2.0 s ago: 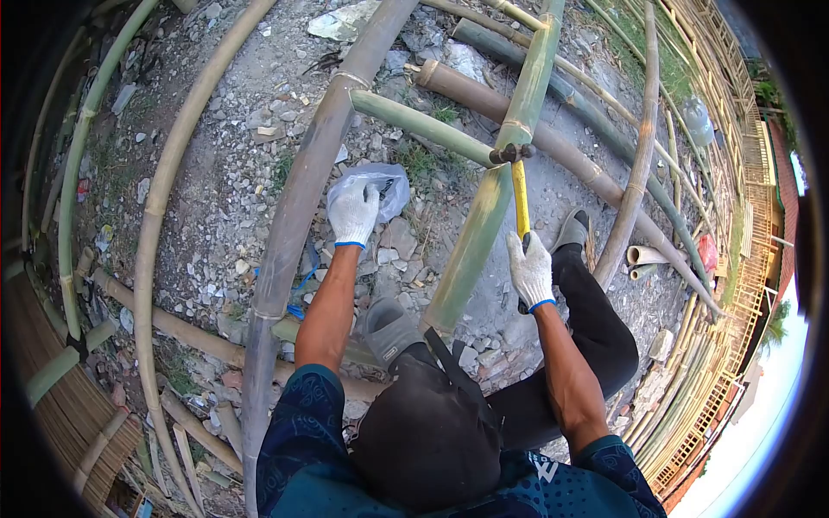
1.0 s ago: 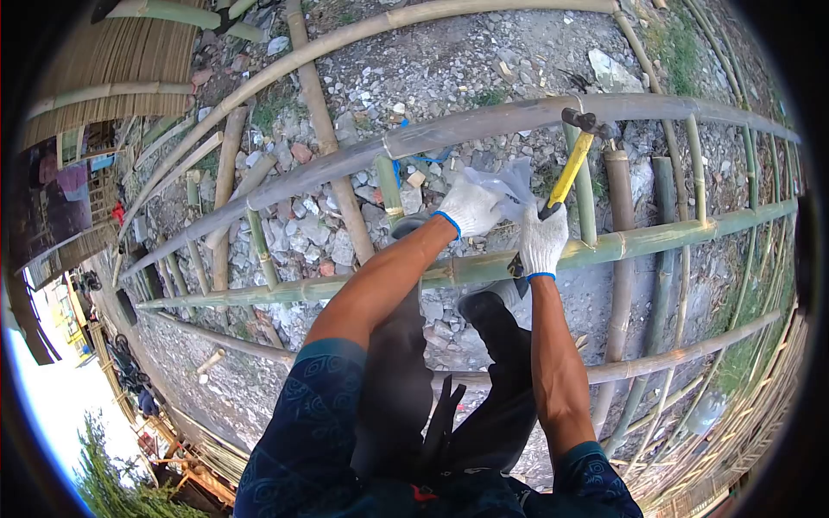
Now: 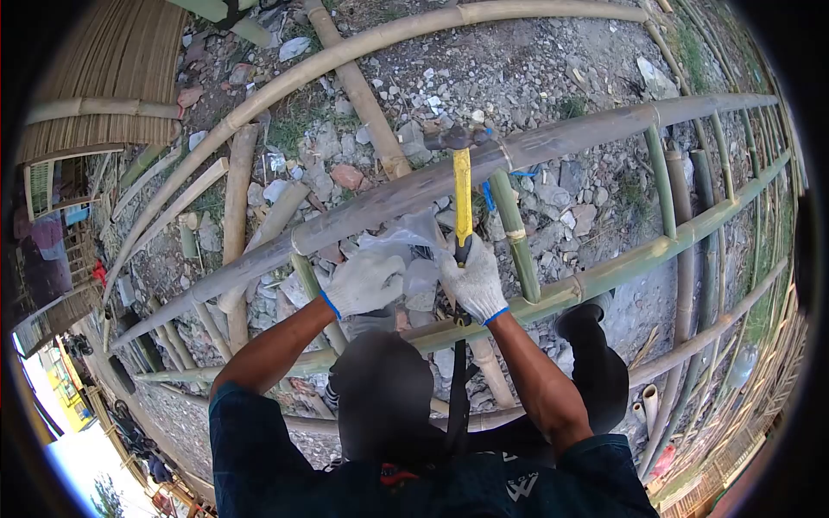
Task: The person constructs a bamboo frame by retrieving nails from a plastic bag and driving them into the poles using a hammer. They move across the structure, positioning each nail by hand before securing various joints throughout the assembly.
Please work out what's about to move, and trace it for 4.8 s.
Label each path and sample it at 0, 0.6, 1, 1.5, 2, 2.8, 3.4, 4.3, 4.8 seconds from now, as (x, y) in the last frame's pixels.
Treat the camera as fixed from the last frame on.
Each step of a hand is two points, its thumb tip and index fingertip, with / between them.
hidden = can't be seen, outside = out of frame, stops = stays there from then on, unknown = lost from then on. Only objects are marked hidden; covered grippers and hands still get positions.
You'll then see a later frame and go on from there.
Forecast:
yellow-handled hammer: (462, 194) (453, 213) (421, 160) (392, 152) (424, 171) (563, 351) (537, 353) (533, 365) (552, 357)
clear plastic bag of nails: (409, 254) (378, 256) stops
left hand: (395, 280)/(394, 275) (356, 245)/(355, 240) (323, 197)/(322, 190) (327, 201)/(325, 201) (319, 202)/(319, 196) (539, 277)/(542, 272) (539, 312)/(542, 308) (512, 307)/(524, 291) (368, 278)/(370, 273)
right hand: (444, 253)/(456, 247) (438, 257)/(459, 260) (410, 206)/(433, 184) (392, 195)/(410, 175) (416, 218)/(432, 213) (530, 367)/(537, 366) (519, 370)/(524, 368) (520, 367)/(527, 368) (530, 367)/(532, 370)

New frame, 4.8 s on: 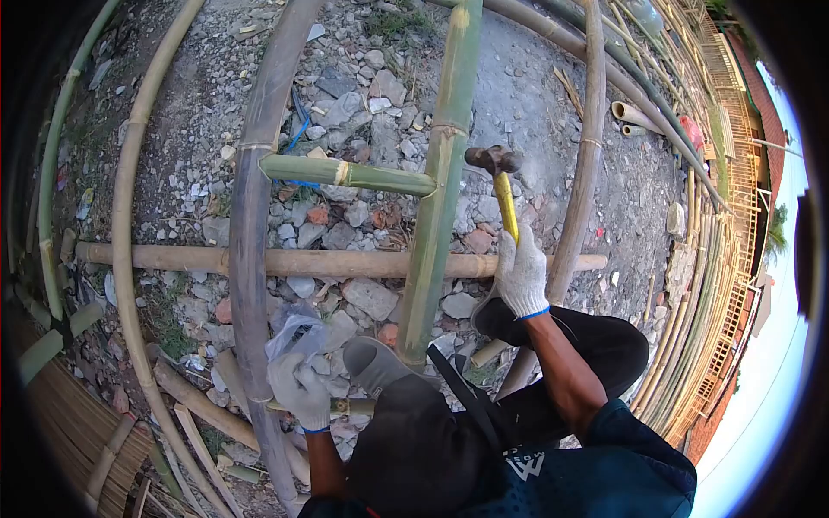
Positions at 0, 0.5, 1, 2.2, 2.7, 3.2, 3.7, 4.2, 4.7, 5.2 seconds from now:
yellow-handled hammer: (505, 201) (467, 212) (445, 191) (290, 293) (323, 176) (335, 201) (328, 168) (345, 204) (359, 212) (365, 210)
clear plastic bag of nails: (297, 338) (295, 343) (295, 349) (295, 337) (309, 255) (311, 259) (311, 244) (311, 252) (308, 258) (309, 259)
left hand: (301, 362)/(298, 356) (280, 387)/(277, 380) (277, 399)/(272, 394) (314, 335)/(298, 324) (305, 260)/(301, 239) (305, 262)/(297, 244) (298, 248)/(315, 214) (301, 259)/(302, 242) (318, 267)/(314, 256) (318, 266)/(312, 260)
right hand: (503, 234)/(509, 232) (478, 241)/(490, 239) (450, 231)/(466, 224) (304, 332)/(306, 315) (330, 217)/(337, 202) (346, 237)/(354, 226) (332, 206)/(341, 195) (351, 238)/(361, 226) (361, 251)/(370, 241) (363, 249)/(377, 242)

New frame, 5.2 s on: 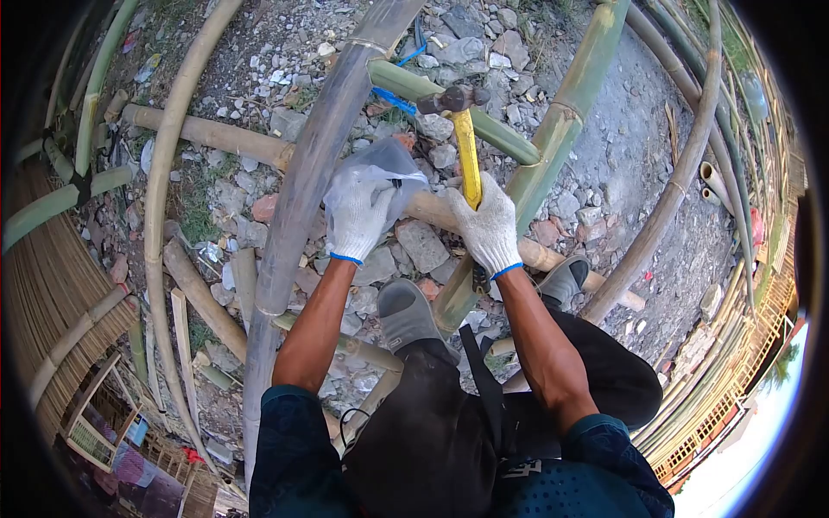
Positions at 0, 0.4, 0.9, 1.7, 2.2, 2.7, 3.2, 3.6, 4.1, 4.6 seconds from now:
yellow-handled hammer: (466, 153) (472, 144) (445, 117) (404, 80) (399, 62) (396, 62) (421, 66) (389, 86) (452, 97) (493, 168)
left hand: (389, 192)/(384, 184) (340, 142)/(335, 139) (345, 59)/(342, 49) (359, 60)/(354, 56) (359, 57)/(354, 55) (357, 60)/(353, 58) (319, 67)/(314, 51) (314, 63)/(311, 51) (312, 50)/(309, 41) (375, 206)/(368, 196)
right hand: (451, 191)/(465, 190) (448, 185)/(471, 192) (433, 161)/(448, 154) (411, 116)/(422, 107) (407, 97)/(421, 88) (406, 103)/(427, 91) (399, 103)/(416, 99) (402, 118)/(423, 112) (453, 136)/(475, 135) (488, 200)/(501, 193)

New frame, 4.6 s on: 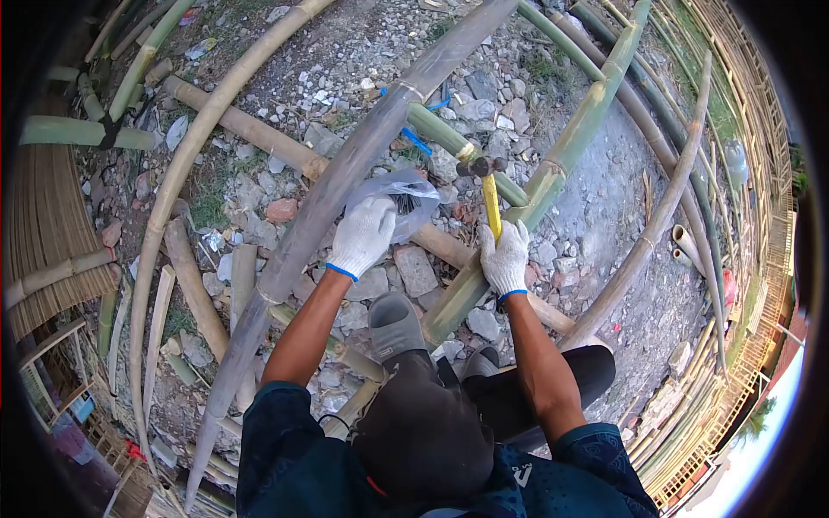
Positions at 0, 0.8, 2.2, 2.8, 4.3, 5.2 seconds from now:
yellow-handled hammer: (491, 203) (487, 200) (442, 259) (413, 430) (427, 449) (415, 468)
clear plastic bag of nails: (399, 203) (372, 219) (306, 417) (297, 392) (300, 414) (301, 428)
left hand: (394, 216)/(388, 208) (373, 173)/(371, 156) (303, 410)/(304, 400) (296, 381)/(294, 378) (308, 389)/(304, 386) (286, 407)/(288, 400)
right hand: (484, 228)/(495, 225) (480, 224)/(493, 224) (433, 289)/(443, 262) (429, 448)/(427, 438) (440, 463)/(436, 457) (433, 476)/(429, 473)

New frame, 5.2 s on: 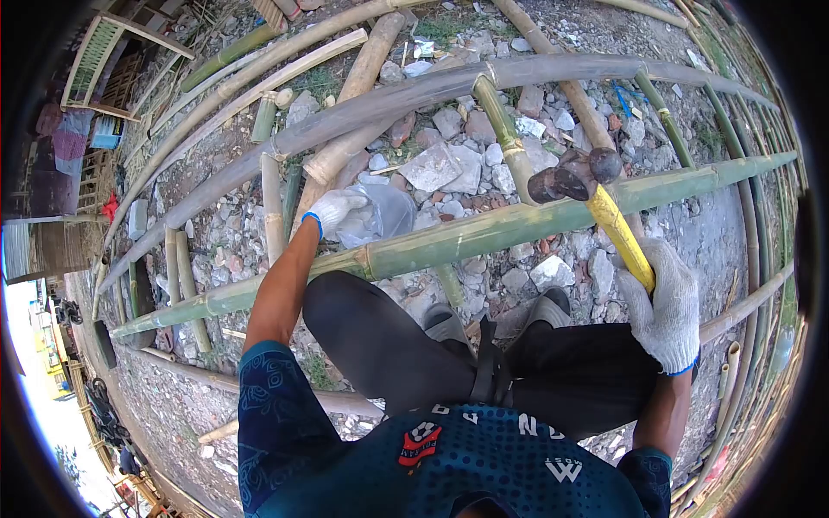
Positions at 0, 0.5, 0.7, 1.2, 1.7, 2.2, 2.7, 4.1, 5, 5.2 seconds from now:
yellow-handled hammer: (618, 233) (605, 241) (604, 208) (584, 203) (583, 192) (599, 219) (594, 221) (598, 209) (587, 215) (586, 202)
left hand: (363, 200)/(368, 201) (351, 195)/(355, 193) (422, 203)/(421, 197) (555, 241)/(549, 225) (554, 217)/(555, 211) (539, 201)/(534, 196) (540, 206)/(535, 200) (538, 214)/(534, 205) (492, 169)/(493, 154) (496, 173)/(499, 153)
right hand: (624, 273)/(634, 250) (617, 283)/(629, 258) (599, 266)/(615, 233) (570, 244)/(575, 242) (569, 226)/(572, 227) (594, 253)/(600, 244) (595, 259)/(608, 227) (598, 263)/(611, 227) (598, 252)/(608, 215) (597, 251)/(609, 208)

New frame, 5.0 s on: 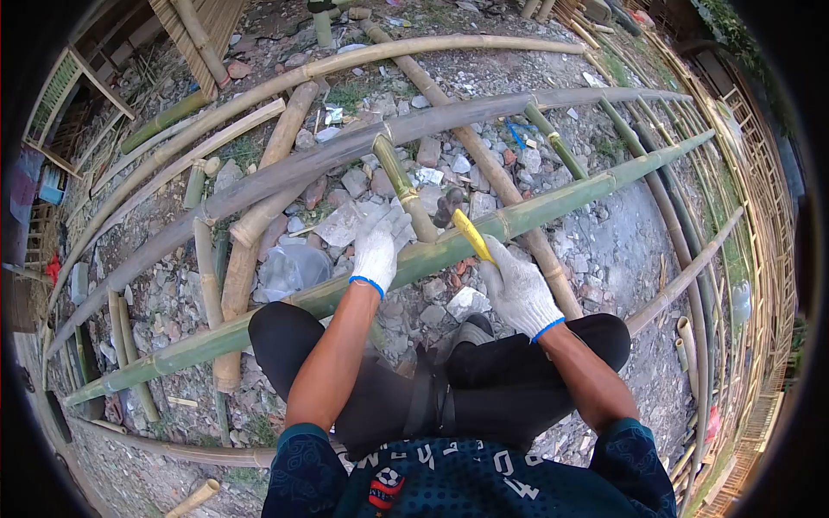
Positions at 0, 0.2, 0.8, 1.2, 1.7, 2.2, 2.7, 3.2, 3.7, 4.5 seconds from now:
yellow-handled hammer: (471, 234) (465, 222) (458, 238) (469, 221) (428, 174) (389, 102) (407, 117) (411, 114) (406, 108) (402, 125)
left hand: (388, 214)/(390, 202) (392, 216)/(394, 200) (385, 219)/(380, 202) (398, 210)/(403, 196) (420, 204)/(410, 159) (382, 129)/(382, 126) (376, 128)/(373, 128) (377, 130)/(371, 131) (376, 129)/(373, 129) (329, 128)/(322, 144)
right hand: (488, 263)/(491, 230) (483, 261)/(486, 222) (482, 261)/(479, 230) (480, 251)/(486, 236) (423, 222)/(439, 212) (391, 123)/(403, 123) (419, 132)/(420, 120) (424, 130)/(421, 109) (421, 129)/(419, 110) (421, 140)/(419, 125)

